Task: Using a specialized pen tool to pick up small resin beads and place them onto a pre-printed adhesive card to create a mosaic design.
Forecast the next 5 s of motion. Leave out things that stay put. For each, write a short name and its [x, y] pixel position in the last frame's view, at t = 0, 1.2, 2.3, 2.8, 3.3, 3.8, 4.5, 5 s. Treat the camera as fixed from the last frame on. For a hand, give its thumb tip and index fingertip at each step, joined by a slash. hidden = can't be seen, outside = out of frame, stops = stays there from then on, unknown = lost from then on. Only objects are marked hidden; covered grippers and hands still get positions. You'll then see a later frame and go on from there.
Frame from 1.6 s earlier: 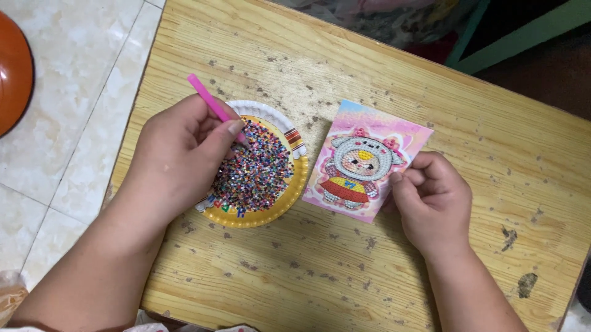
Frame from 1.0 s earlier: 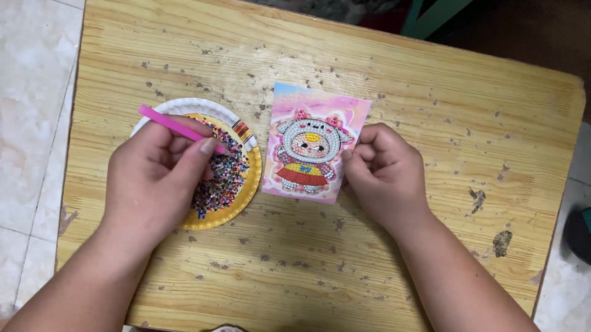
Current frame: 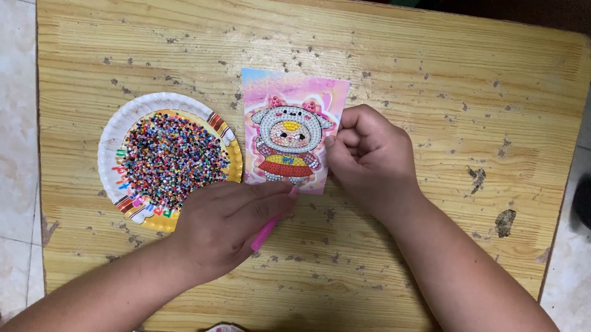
pink applicator pen: [274, 219] [273, 216] [230, 267] [121, 199] [127, 197] [157, 205] [151, 190] [221, 176]
left hand: [281, 215]/[293, 203] [276, 211]/[291, 199] [217, 262]/[232, 235] [152, 191]/[148, 197] [142, 194]/[157, 185] [172, 204]/[178, 194] [169, 192]/[177, 179] [234, 172]/[242, 161]
right hand: [329, 139]/[328, 139] [329, 137]/[330, 139] [335, 136]/[337, 136] [339, 136]/[341, 133] [337, 137]/[340, 134] [337, 136]/[341, 135] [334, 138]/[332, 135] [332, 138]/[328, 136]

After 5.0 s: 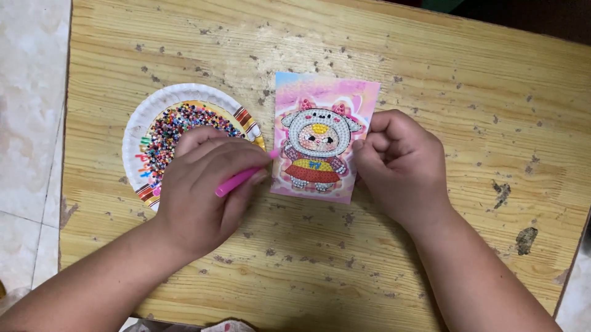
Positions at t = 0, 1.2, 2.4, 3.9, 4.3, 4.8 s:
pink applicator pen: [248, 172] [252, 252] [266, 287] [194, 182] [184, 180] [296, 230]
left hand: [262, 170]/[270, 159] [247, 249]/[267, 235] [279, 272]/[281, 241] [218, 172]/[207, 177] [213, 177]/[212, 174] [296, 224]/[315, 214]

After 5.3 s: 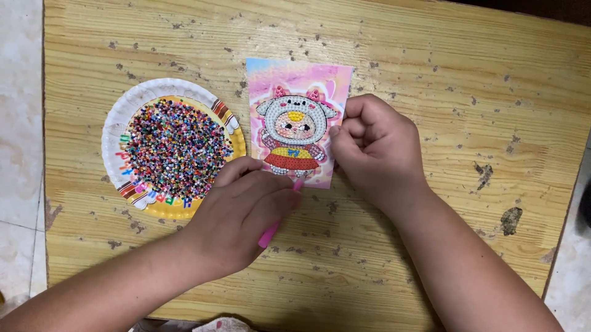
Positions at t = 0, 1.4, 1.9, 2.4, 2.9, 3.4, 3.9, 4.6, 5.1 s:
pink applicator pen: [281, 215] [183, 171] [134, 150] [167, 155] [171, 154] [181, 154] [191, 156] [241, 208] [281, 214]
pink cartoon mosaic card: [296, 125] [308, 125] [309, 126] [309, 126] [309, 125] [307, 126] [308, 126] [303, 126] [298, 126]
left hand: [282, 206]/[298, 196] [186, 181]/[189, 172] [154, 152]/[162, 158] [182, 159]/[183, 162] [185, 157]/[188, 161] [196, 155]/[197, 158] [208, 157]/[208, 154] [249, 204]/[266, 185] [282, 216]/[297, 196]
right hand: [338, 131]/[335, 133] [344, 128]/[345, 125] [345, 129]/[346, 122] [346, 130]/[346, 122] [346, 129]/[345, 123] [344, 130]/[346, 123] [344, 129]/[344, 124] [339, 130]/[336, 123] [336, 131]/[334, 131]

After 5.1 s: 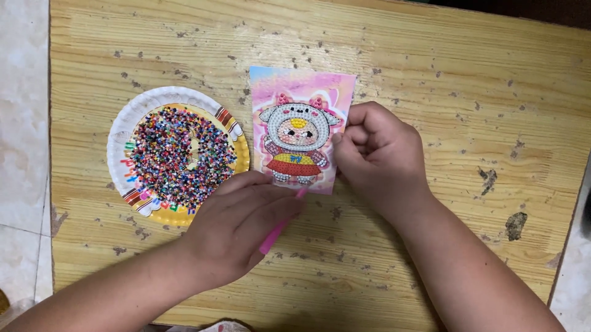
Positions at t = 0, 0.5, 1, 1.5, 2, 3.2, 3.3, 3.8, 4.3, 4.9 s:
pink applicator pen: [284, 221] [285, 217] [189, 197] [273, 218] [284, 214] [283, 224] [283, 226] [283, 221] [273, 226] [169, 150]
left hand: [284, 223]/[299, 203] [286, 218]/[299, 200] [208, 193]/[229, 174] [270, 218]/[290, 203] [279, 214]/[300, 200] [284, 222]/[304, 202] [285, 223]/[304, 204] [282, 219]/[303, 203] [282, 224]/[296, 205] [180, 149]/[197, 163]

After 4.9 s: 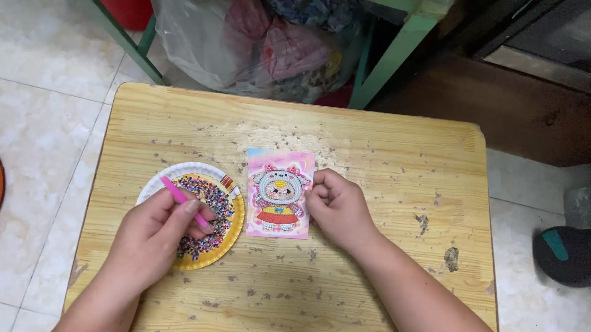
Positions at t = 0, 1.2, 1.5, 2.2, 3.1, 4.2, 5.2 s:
pink applicator pen: [187, 205] [179, 195] [181, 195] [181, 195] [181, 195] [270, 245] [186, 210]
pink cartoon mosaic card: [280, 194] [290, 192] [292, 191] [292, 191] [292, 191] [286, 190] [287, 189]
left hand: [195, 203]/[206, 215] [188, 195]/[195, 208] [189, 195]/[196, 210] [190, 195]/[194, 208] [191, 196]/[191, 207] [274, 248]/[284, 232] [208, 208]/[219, 203]
right hand: [307, 192]/[310, 198] [317, 191]/[316, 189] [319, 191]/[317, 186] [318, 191]/[319, 190] [320, 191]/[320, 189] [313, 192]/[309, 188] [315, 192]/[311, 188]

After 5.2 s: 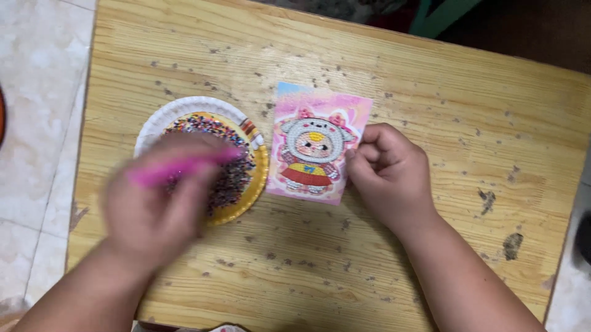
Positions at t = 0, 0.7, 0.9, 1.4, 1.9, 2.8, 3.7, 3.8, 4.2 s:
pink applicator pen: [187, 166] [176, 141] [177, 141] [187, 142] [196, 146] [209, 151] [197, 143] [178, 132] [184, 135]
left hand: [216, 166]/[230, 159] [193, 156]/[191, 153] [194, 157]/[189, 156] [204, 155]/[197, 153] [212, 161]/[209, 157] [226, 167]/[225, 163] [218, 161]/[216, 165] [202, 148]/[199, 146] [205, 147]/[202, 144]
right hand: [351, 152]/[347, 146] [358, 150]/[360, 148] [359, 150]/[361, 147] [358, 150]/[359, 146] stops

